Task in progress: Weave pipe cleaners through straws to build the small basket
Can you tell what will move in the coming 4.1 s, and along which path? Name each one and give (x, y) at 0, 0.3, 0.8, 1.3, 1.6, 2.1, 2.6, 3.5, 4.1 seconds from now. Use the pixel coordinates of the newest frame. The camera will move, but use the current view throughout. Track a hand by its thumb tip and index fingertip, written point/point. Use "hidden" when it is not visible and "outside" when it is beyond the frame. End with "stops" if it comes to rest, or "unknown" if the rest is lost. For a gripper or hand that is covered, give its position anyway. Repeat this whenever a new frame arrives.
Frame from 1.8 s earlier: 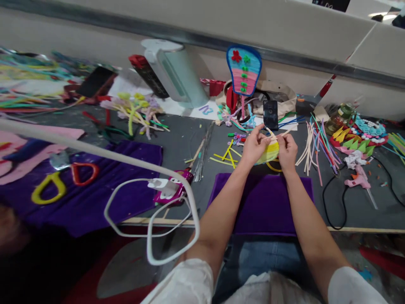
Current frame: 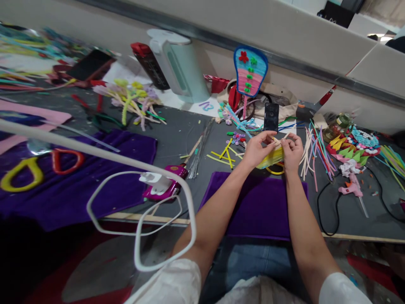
yellow and cream woven pipe cleaner basket: (273, 155) (272, 157) (269, 159) (270, 160) (270, 160) (272, 161) (267, 161) (265, 161) (268, 166)
left hand: (277, 145)/(277, 135) (276, 148)/(279, 139) (276, 151)/(279, 136) (279, 152)/(280, 135) (278, 152)/(279, 134) (279, 153)/(282, 138) (274, 148)/(275, 137) (271, 148)/(273, 136) (278, 155)/(282, 147)
right hand: (283, 139)/(287, 135) (287, 140)/(289, 137) (286, 150)/(282, 148) (284, 149)/(281, 147) (284, 150)/(282, 148) (281, 150)/(279, 147) (273, 148)/(273, 143) (271, 148)/(269, 145) (287, 138)/(287, 140)

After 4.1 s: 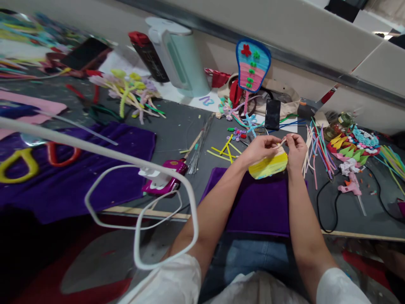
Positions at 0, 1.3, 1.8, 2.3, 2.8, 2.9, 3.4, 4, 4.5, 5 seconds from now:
yellow and cream woven pipe cleaner basket: (269, 163) (274, 154) (276, 146) (274, 147) stops
left hand: (279, 153)/(283, 145) (276, 141)/(277, 129) (267, 130)/(266, 133) (266, 131)/(263, 133) (275, 139)/(267, 136) (275, 139)/(268, 136) (273, 138)/(267, 135) (272, 139)/(266, 137) (264, 131)/(267, 136) (260, 132)/(261, 136)
right hand: (289, 135)/(288, 137) (284, 138)/(285, 143) (295, 137)/(295, 142) (291, 139)/(292, 142) (281, 141)/(287, 138) (281, 141)/(288, 138) (291, 137)/(288, 140) (290, 138)/(285, 141) (294, 137)/(288, 140) (293, 138)/(288, 140)

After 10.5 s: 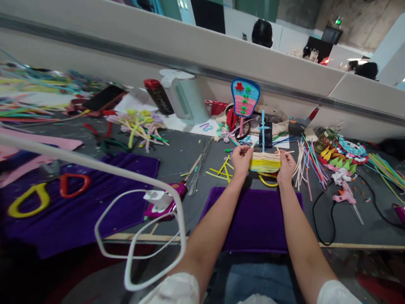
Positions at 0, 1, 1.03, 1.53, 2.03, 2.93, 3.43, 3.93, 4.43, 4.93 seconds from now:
yellow and cream woven pipe cleaner basket: (265, 161) (246, 149) (245, 149) (228, 147) (221, 154) (233, 162) (234, 160) (247, 167) (249, 167) (248, 170)
scissors with yellow and red handles: (266, 177) (261, 173) (261, 172) (266, 161) (259, 162) (262, 171) (264, 175) (262, 183) stops
left hand: (252, 148)/(248, 149) (238, 144)/(235, 143) (237, 143)/(234, 143) (216, 141)/(215, 140) (208, 151)/(208, 151) (224, 156)/(222, 154) (223, 156)/(220, 154) (243, 160)/(239, 158) stops
right hand: (282, 152)/(281, 153) (270, 178)/(267, 171) (270, 177)/(267, 171) (267, 170)/(268, 156) (256, 170)/(258, 157) unknown

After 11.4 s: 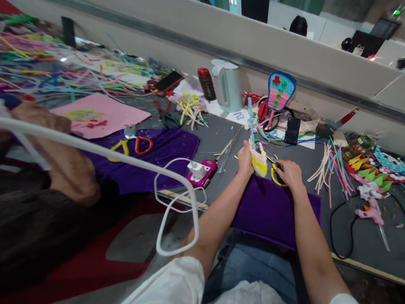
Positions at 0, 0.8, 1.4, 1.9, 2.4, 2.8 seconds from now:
yellow and cream woven pipe cleaner basket: (259, 160) (266, 162) (268, 165) (270, 161) (273, 161) (270, 155)
scissors with yellow and red handles: (275, 167) (280, 175) stops
left hand: (246, 140)/(252, 149) (249, 140)/(253, 151) (258, 142)/(262, 150) (254, 142)/(259, 149) (264, 147)/(259, 152) (262, 146)/(261, 146)
right hand: (278, 167)/(277, 162) (279, 160)/(279, 158) (279, 161)/(280, 162) (285, 156)/(285, 156) (287, 156)/(287, 157) (283, 166)/(284, 163)

